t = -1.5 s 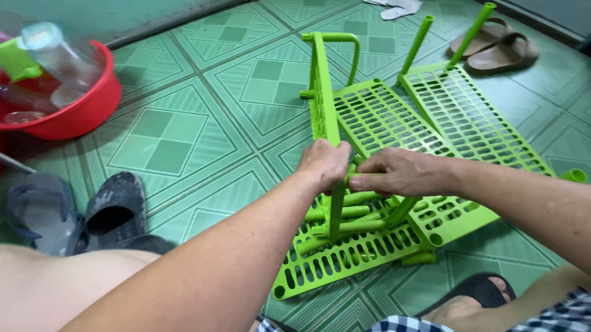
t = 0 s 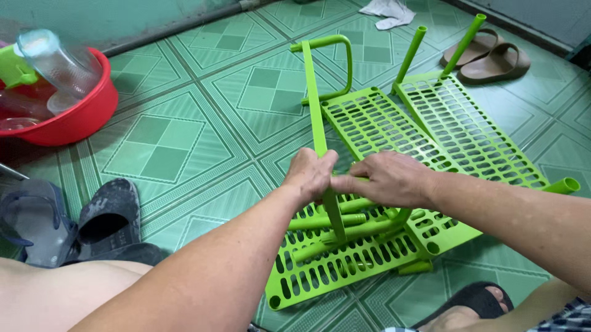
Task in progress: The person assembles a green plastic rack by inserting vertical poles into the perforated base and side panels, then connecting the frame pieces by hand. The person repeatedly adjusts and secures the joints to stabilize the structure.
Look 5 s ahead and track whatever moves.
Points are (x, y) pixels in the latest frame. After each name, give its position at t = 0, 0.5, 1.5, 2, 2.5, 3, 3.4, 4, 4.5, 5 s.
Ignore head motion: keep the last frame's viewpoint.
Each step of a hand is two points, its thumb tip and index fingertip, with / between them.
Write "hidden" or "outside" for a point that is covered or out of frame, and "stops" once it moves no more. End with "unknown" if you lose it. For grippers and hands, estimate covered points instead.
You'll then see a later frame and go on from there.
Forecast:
green perforated rack panel with U-shaped handles: (318, 129) (321, 128) (318, 123) (294, 97) (285, 98) (297, 108) (300, 113) (328, 124) (328, 121) (329, 119)
green plastic pole: (319, 249) (319, 249) (319, 249) (331, 252) (331, 205) (354, 174) (370, 162) (374, 158) stops
green plastic pole: (323, 222) (323, 222) (323, 222) (323, 222) (320, 212) (334, 180) (359, 180) stops
left hand: (335, 155)/(325, 178) (340, 155)/(334, 174) (337, 139)/(336, 160) (314, 111)/(310, 138) (297, 98)/(296, 118) (315, 123)/(308, 149) (318, 135)/(314, 155) (345, 159)/(333, 174) stops
right hand: (337, 187)/(364, 194) (350, 166)/(379, 187) (381, 134)/(379, 144) (379, 263)/(358, 258) (366, 249)/(347, 230) (373, 218)/(364, 199) (390, 209)/(374, 191) (396, 141)/(389, 142) (357, 200)/(371, 201) (354, 228)/(374, 220)

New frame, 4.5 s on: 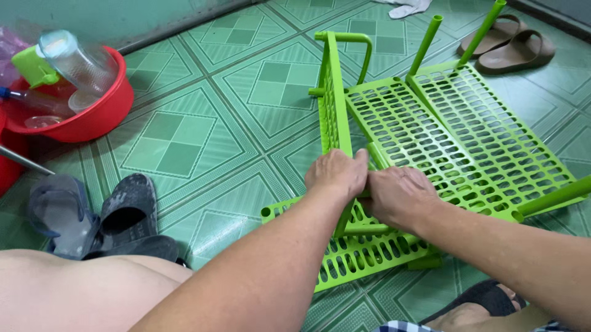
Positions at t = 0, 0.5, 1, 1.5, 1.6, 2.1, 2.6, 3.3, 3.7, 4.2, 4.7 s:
green perforated rack panel with U-shaped handles: (336, 118) (337, 117) (346, 114) (339, 115) (338, 114) (328, 115) (325, 124) (328, 118) (327, 110) (336, 94) (334, 105)
left hand: (358, 152)/(343, 170) (355, 152)/(344, 173) (361, 151)/(350, 170) (352, 171)/(340, 189) (352, 172)/(339, 191) (338, 158)/(330, 180) (346, 147)/(328, 179) (340, 164)/(332, 185) (303, 87)/(334, 117) (337, 134)/(293, 57) (348, 157)/(328, 149)
right hand: (365, 198)/(379, 198) (362, 226)/(383, 218) (366, 213)/(368, 203) (358, 230)/(355, 217) (360, 233)/(354, 226) (361, 207)/(361, 202) (361, 204)/(371, 199) (364, 211)/(372, 205) (357, 160)/(368, 163) (357, 151)/(378, 153) (354, 168)/(365, 158)

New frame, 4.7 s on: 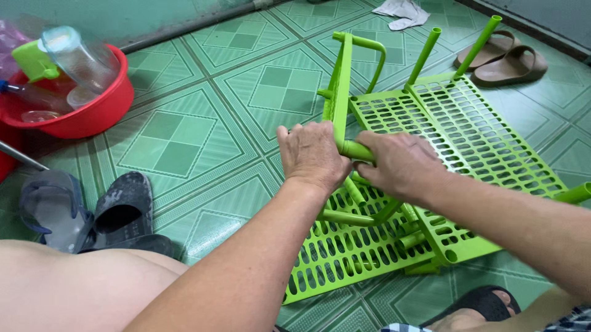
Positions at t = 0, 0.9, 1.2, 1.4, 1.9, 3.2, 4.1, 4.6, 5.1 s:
green perforated rack panel with U-shaped handles: (338, 106) (341, 119) (339, 127) (335, 128) (331, 127) (324, 118) (323, 122) (324, 120) (319, 125)
left hand: (350, 157)/(331, 149) (354, 186)/(338, 171) (370, 176)/(354, 193) (357, 159)/(338, 184) (349, 159)/(337, 184) (344, 165)/(333, 191) (340, 177)/(334, 193) (337, 171)/(333, 181) (334, 162)/(329, 171)
right hand: (357, 168)/(366, 159) (360, 193)/(374, 189) (361, 216)/(373, 213) (362, 224)/(374, 220) (361, 218)/(369, 209) (367, 208)/(368, 208) (346, 221)/(353, 212) (361, 212)/(363, 209) (359, 198)/(358, 183)

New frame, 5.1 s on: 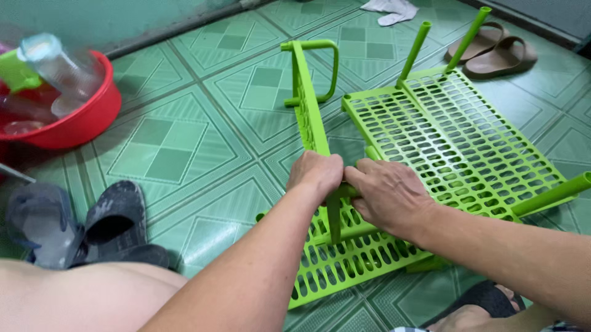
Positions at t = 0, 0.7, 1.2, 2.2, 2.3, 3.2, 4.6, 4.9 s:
green perforated rack panel with U-shaped handles: (312, 124) (309, 125) (316, 123) (328, 109) (328, 109) (325, 114) (306, 125) (309, 122)
left hand: (329, 162)/(325, 171) (335, 167)/(330, 179) (338, 169)/(331, 180) (346, 128)/(337, 158) (345, 127)/(332, 157) (346, 152)/(334, 169) (341, 173)/(326, 184) (339, 171)/(333, 176)
right hand: (357, 199)/(355, 183) (352, 204)/(369, 197) (350, 206)/(364, 203) (368, 177)/(380, 177) (368, 180)/(381, 180) (351, 203)/(362, 200) (351, 205)/(356, 192) (354, 202)/(366, 196)

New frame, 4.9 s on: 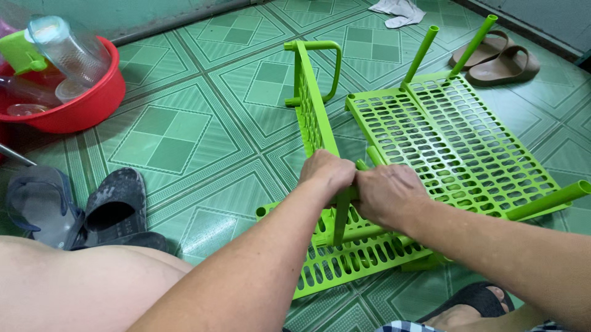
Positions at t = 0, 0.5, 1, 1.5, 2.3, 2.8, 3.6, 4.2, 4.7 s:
green perforated rack panel with U-shaped handles: (316, 120) (315, 112) (335, 74) (350, 64) (359, 51) (360, 42) (342, 71) (347, 75) (348, 78)
left hand: (343, 168)/(337, 173) (351, 156)/(344, 164) (379, 107)/(349, 74) (374, 108)/(323, 50) (374, 108)/(373, 57) (387, 97)/(387, 58) (361, 127)/(358, 107) (373, 135)/(377, 120) (369, 154)/(365, 131)
right hand: (356, 199)/(368, 194) (358, 187)/(371, 178) (379, 92)/(402, 98) (394, 98)/(397, 86) (376, 109)/(387, 107) (382, 100)/(390, 96) (379, 122)/(380, 124) (385, 144)/(384, 145) (363, 154)/(364, 150)

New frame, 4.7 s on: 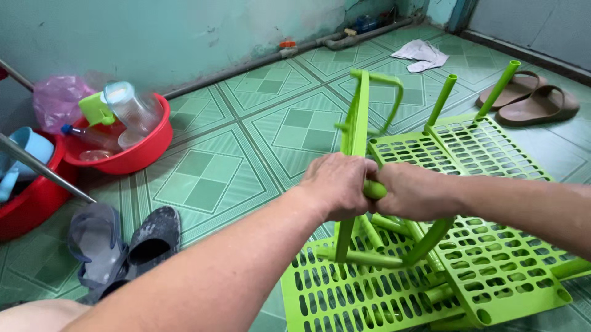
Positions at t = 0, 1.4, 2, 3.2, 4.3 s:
green perforated rack panel with U-shaped handles: (355, 138) (351, 166) (341, 164) (356, 116) (366, 106)
left hand: (376, 209)/(372, 186) (370, 232)/(366, 212) (351, 219)/(350, 199) (365, 163)/(350, 160) (384, 143)/(369, 156)
right hand: (371, 208)/(374, 202) (381, 229)/(379, 225) (378, 236)/(379, 240) (432, 83)/(434, 69) (364, 214)/(365, 218)

